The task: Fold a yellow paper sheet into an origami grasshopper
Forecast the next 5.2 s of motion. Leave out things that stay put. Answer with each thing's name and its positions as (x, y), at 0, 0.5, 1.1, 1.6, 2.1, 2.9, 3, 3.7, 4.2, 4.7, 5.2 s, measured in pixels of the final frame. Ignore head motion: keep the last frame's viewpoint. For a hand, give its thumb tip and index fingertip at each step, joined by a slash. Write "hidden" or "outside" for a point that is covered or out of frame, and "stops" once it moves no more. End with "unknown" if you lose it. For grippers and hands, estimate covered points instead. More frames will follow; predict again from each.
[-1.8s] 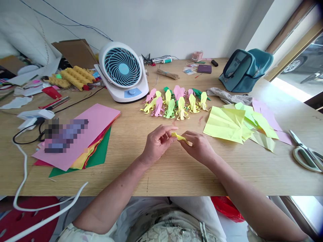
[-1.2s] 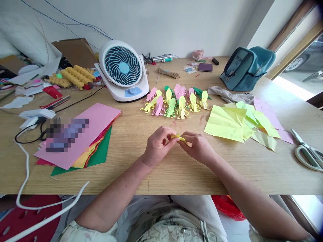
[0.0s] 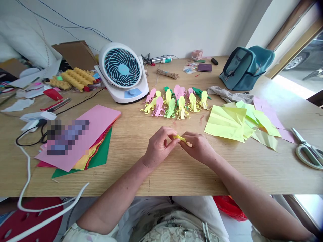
left hand: (179, 139)/(177, 136) (178, 139)/(176, 136) (178, 139)/(176, 136) (178, 138)/(176, 136) (178, 138)/(176, 136) (178, 139)/(175, 137) (178, 139)/(175, 137) (174, 135)/(174, 134) (171, 135)/(170, 134) (172, 135)/(175, 130) (174, 134)/(171, 132)
right hand: (179, 141)/(179, 145) (179, 141)/(181, 146) (179, 141)/(180, 147) (179, 141)/(181, 147) (179, 141)/(182, 147) (180, 142)/(181, 147) (180, 142)/(180, 146) (189, 135)/(185, 130) (187, 137)/(183, 132) (185, 138)/(181, 138) (179, 144)/(185, 150)

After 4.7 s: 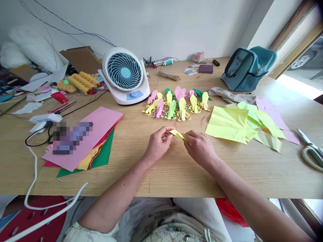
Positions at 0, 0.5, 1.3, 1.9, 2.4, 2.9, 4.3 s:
folded yellow origami paper: (177, 134) (177, 141) (178, 140) (179, 137) (181, 133) (180, 134) (177, 136)
left hand: (173, 136)/(175, 131) (174, 135)/(171, 134) (174, 136)/(172, 134) (174, 135)/(174, 130) (175, 135)/(175, 135) (173, 134)/(172, 137) (176, 139)/(178, 133)
right hand: (186, 139)/(182, 139) (179, 145)/(186, 151) (180, 144)/(185, 150) (179, 142)/(183, 147) (185, 136)/(181, 132) (185, 137)/(180, 134) (183, 135)/(183, 127)

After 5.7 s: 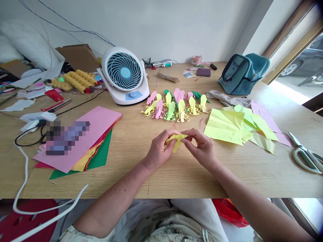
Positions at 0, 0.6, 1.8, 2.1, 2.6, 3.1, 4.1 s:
folded yellow origami paper: (177, 140) (176, 141) (177, 146) (177, 147) (177, 147) (176, 147) (172, 146)
right hand: (182, 140)/(182, 135) (181, 142)/(180, 138) (183, 147)/(183, 147) (182, 148)/(181, 148) (182, 148)/(181, 147) (182, 148)/(182, 147) (181, 149)/(183, 151)

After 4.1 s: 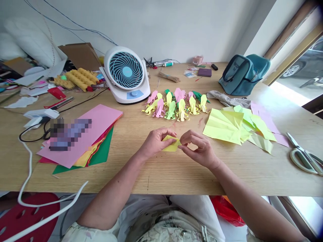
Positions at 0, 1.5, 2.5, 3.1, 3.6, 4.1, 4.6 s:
folded yellow origami paper: (171, 144) (177, 146) (179, 149) (175, 136) (179, 138) stops
left hand: (177, 140)/(176, 137) (177, 138)/(179, 137) (183, 143)/(183, 137) (176, 134)/(172, 132) (179, 137)/(175, 136) (173, 134)/(172, 132) (174, 135)/(172, 135)
right hand: (180, 147)/(182, 148) (180, 141)/(180, 131) (180, 139)/(182, 126) (178, 140)/(178, 138) (178, 138)/(177, 137) (177, 138)/(179, 140) (176, 140)/(178, 141)

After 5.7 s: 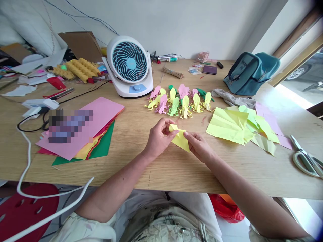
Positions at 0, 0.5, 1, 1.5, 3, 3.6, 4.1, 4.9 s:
left hand: (178, 131)/(174, 125) (179, 133)/(176, 126) (185, 137)/(180, 137) (185, 140)/(183, 139) (183, 137)/(175, 141) (180, 132)/(175, 139) (184, 137)/(174, 141) (176, 127)/(176, 135)

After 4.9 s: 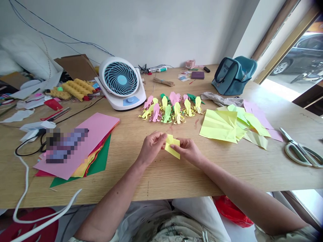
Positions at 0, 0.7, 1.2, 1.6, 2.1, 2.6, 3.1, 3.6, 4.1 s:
folded yellow origami paper: (172, 146) (173, 144) (170, 139) (165, 135) (170, 137) (181, 155) (182, 154) (180, 143) (182, 150)
left hand: (168, 134)/(169, 142) (173, 141)/(168, 144) (172, 138)/(168, 140) (167, 133)/(162, 137) (171, 137)/(167, 137) (183, 159)/(182, 156) (185, 156)/(185, 142) (182, 146)/(178, 148) (185, 151)/(180, 153)
right hand: (169, 148)/(172, 151) (170, 147)/(171, 149) (169, 148)/(168, 151) (168, 151)/(168, 155) (177, 146)/(177, 142) (196, 153)/(192, 150) (191, 153)/(189, 152) (187, 156)/(190, 154) (184, 156)/(190, 157)

